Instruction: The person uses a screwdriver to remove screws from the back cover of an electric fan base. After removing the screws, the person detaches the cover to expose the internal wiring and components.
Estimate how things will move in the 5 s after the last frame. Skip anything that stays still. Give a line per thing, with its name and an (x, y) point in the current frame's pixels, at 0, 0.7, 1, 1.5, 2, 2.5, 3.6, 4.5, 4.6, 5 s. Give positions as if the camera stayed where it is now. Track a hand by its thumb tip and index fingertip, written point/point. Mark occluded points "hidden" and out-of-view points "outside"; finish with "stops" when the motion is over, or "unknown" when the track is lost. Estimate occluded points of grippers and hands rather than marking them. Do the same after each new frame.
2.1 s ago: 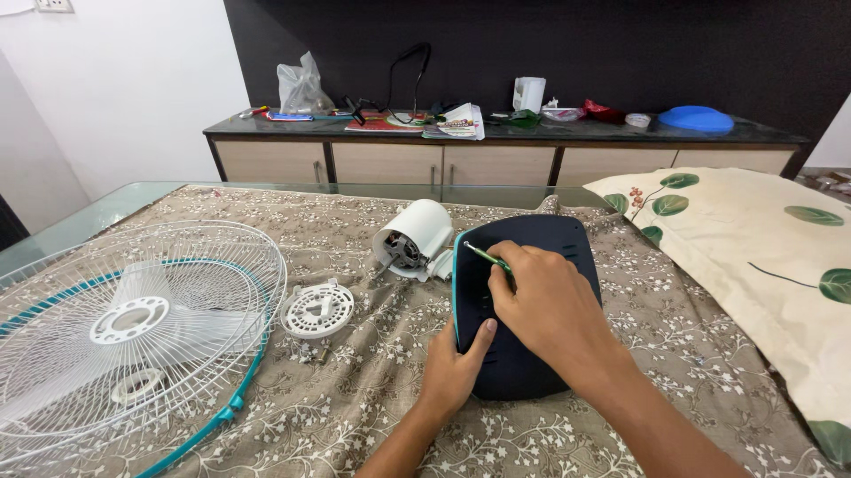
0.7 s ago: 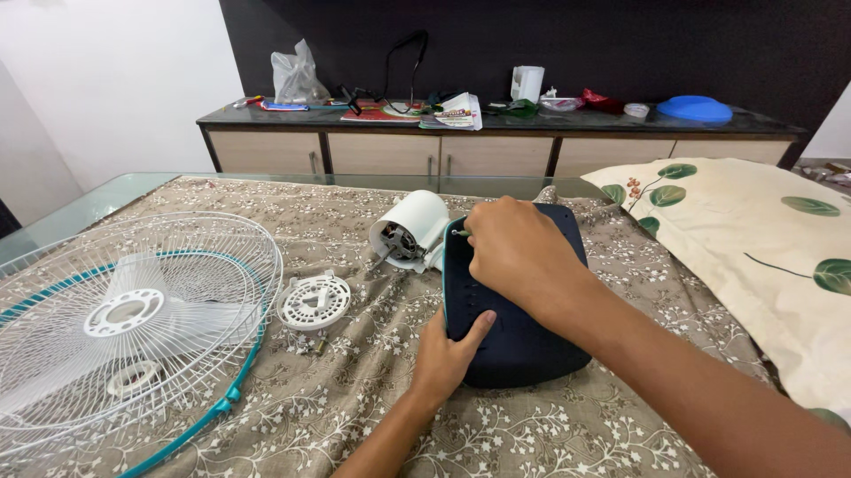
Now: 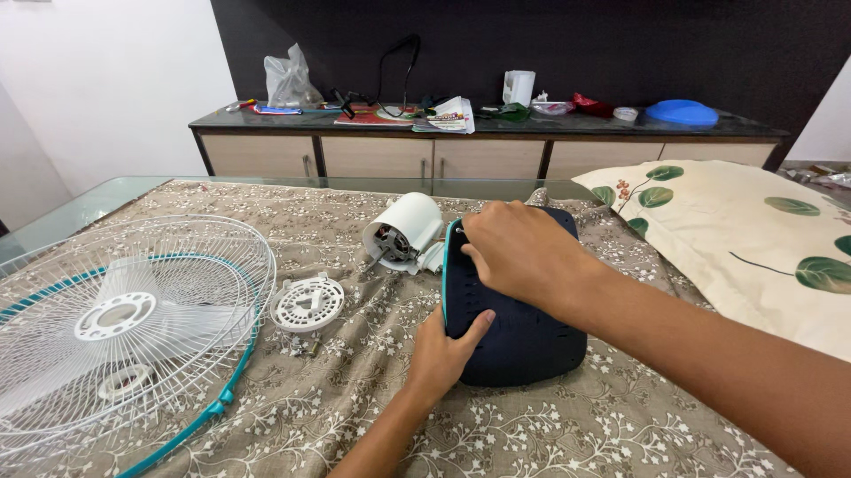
right hand: (469, 252)/(486, 243) (494, 244)/(488, 243) (494, 246)/(483, 240) (474, 225)/(497, 231) (498, 228)/(487, 229) (475, 227)/(502, 233) (475, 239)/(499, 232) (475, 229)/(500, 228) (478, 223)/(503, 231) (476, 229)/(495, 223)

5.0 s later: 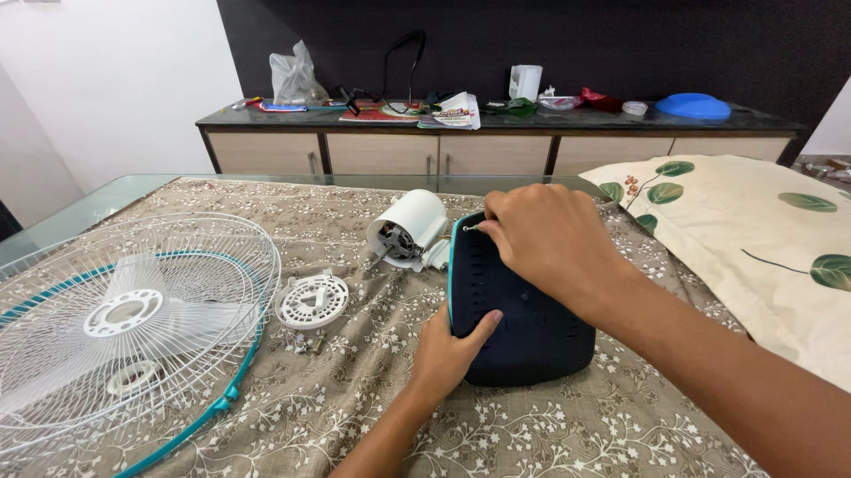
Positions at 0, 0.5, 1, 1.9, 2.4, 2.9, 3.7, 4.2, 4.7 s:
right hand: (480, 227)/(499, 222) (486, 240)/(489, 226) (486, 229)/(508, 234) (482, 230)/(509, 241) (490, 237)/(490, 232) (481, 226)/(512, 239) (474, 237)/(501, 230) (511, 248)/(498, 238) (501, 237)/(500, 212)

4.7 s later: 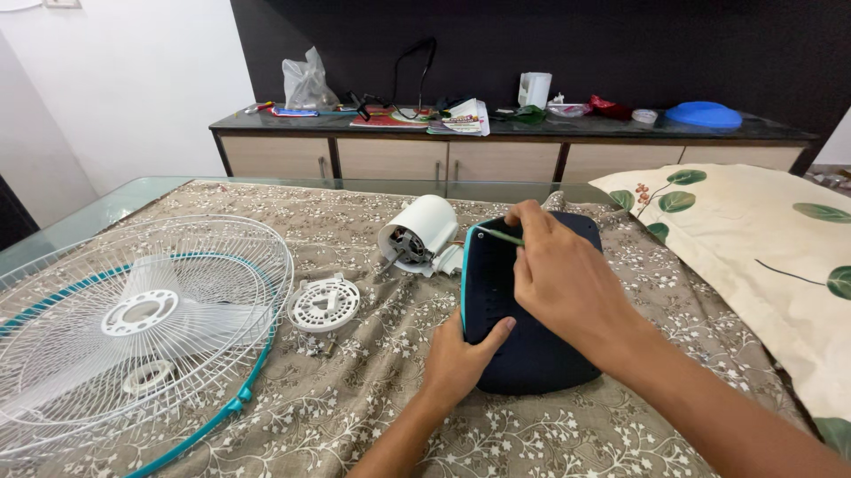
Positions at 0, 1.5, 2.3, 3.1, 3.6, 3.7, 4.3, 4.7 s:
green screwdriver: (503, 236) (645, 306) (740, 347) (620, 292) (631, 317) (628, 316) (638, 318) (641, 311)
teal fan base with white motor: (464, 272) (455, 253) (448, 245) (460, 256) stops
left hand: (510, 324)/(491, 317) (505, 321)/(491, 315) (497, 323)/(485, 323) (489, 310)/(453, 268) (479, 307)/(447, 265) stops
right hand: (518, 246)/(518, 221) (622, 295)/(619, 280) (723, 370)/(723, 362) (618, 294)/(616, 296) (619, 309)/(613, 307) (619, 309)/(611, 309) (617, 312)/(611, 305) (620, 305)/(616, 298)

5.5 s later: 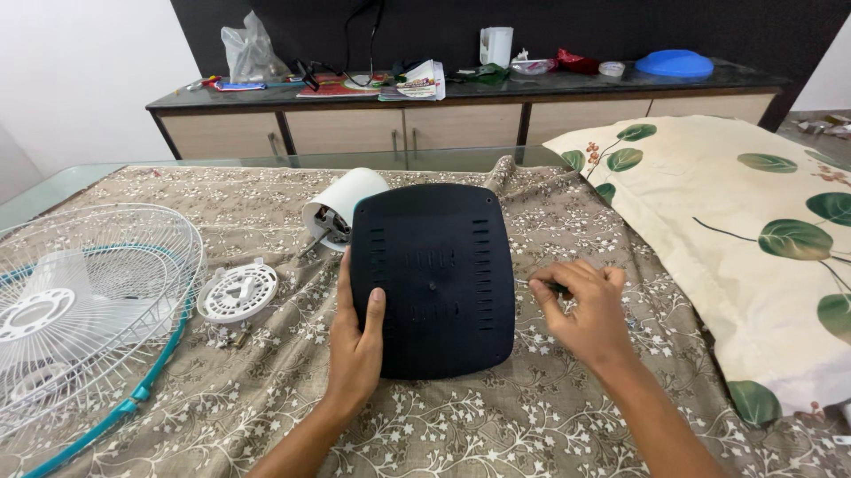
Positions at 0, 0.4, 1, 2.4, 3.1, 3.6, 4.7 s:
green screwdriver: (556, 288) (544, 304) (530, 310) hidden hidden (581, 298) (487, 322)
black vented base cover: (432, 283) (423, 277) (426, 281) (520, 279) (574, 225) (567, 265) (552, 274)
teal fan base with white motor: (350, 238) (342, 234) (344, 235) (401, 275) (426, 276) (430, 278) (427, 265)
left hand: (378, 292)/(347, 248) (369, 288)/(339, 247) (379, 290)/(339, 245) (363, 289)/(341, 250) (390, 298)/(345, 257) (400, 303)/(330, 253) (445, 326)/(447, 301)
right hand: (532, 286)/(534, 283) (523, 306)/(523, 304) (487, 322)/(516, 319) (604, 274)/(589, 263) (610, 267)/(623, 264) (577, 310)/(575, 291) (494, 342)/(482, 309)

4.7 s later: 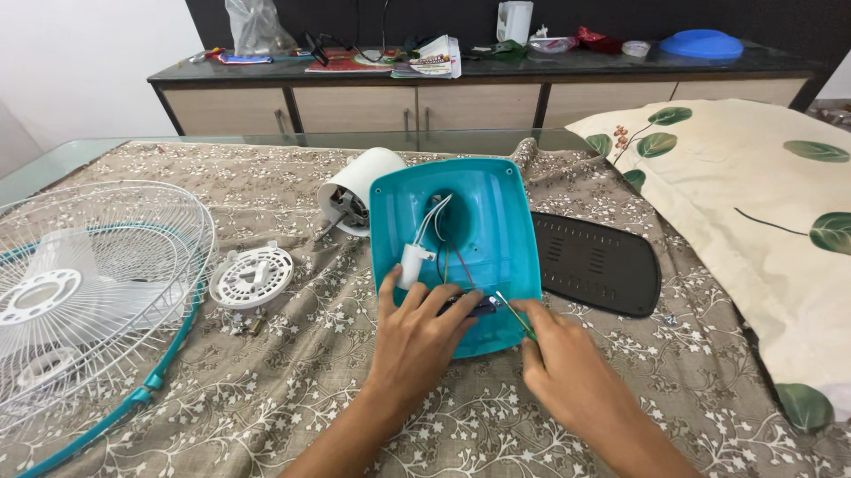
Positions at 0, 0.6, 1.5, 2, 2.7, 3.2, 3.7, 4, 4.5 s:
green screwdriver: (519, 317) (524, 332) (530, 336) (523, 324) (526, 329) (510, 321) (494, 331) (454, 293) (451, 291)
left hand: (473, 321)/(477, 294) (466, 325)/(473, 293) (464, 331)/(471, 297) (467, 330)/(465, 290) (449, 311)/(438, 283) (440, 307)/(436, 298) (443, 316)/(441, 314) (446, 324)/(443, 319) (446, 323)/(445, 316)
right hand: (527, 339)/(513, 303) (524, 342)/(520, 313) (524, 338)/(522, 325) (528, 336)/(527, 320) (532, 336)/(529, 318) (517, 337)/(498, 303) (484, 324)/(476, 303) (462, 297)/(444, 288) (462, 294)/(447, 286)

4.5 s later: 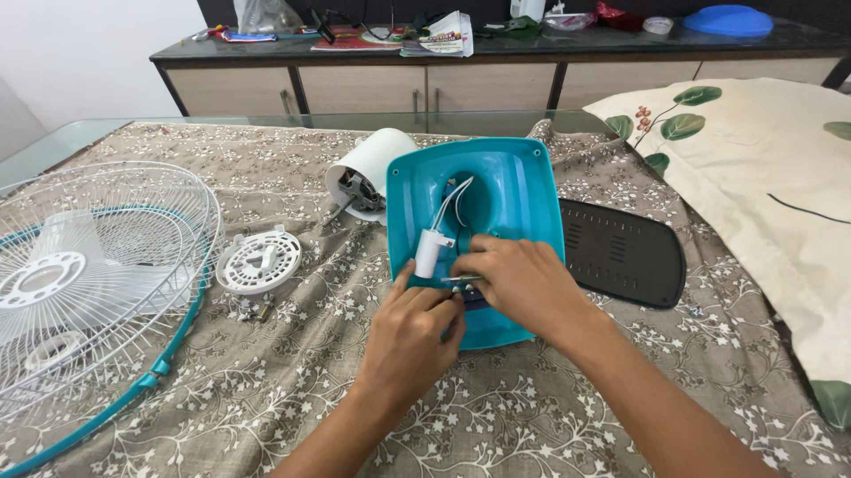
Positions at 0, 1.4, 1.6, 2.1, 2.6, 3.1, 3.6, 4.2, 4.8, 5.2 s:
green screwdriver: (464, 279) (511, 251) (513, 252) (515, 251) (516, 250) (515, 250) (514, 251) (510, 252) (511, 251) (504, 254)
left hand: (459, 311)/(458, 305) (465, 310)/(474, 283) stops
right hand: (476, 282)/(460, 273) (493, 276)/(496, 266) (491, 277)/(496, 269) (492, 273)/(499, 269) (494, 272)/(502, 271) (493, 265)/(499, 266) (491, 265)/(498, 265) (488, 266)/(494, 262) (494, 263)/(499, 260) (484, 267)/(490, 260)

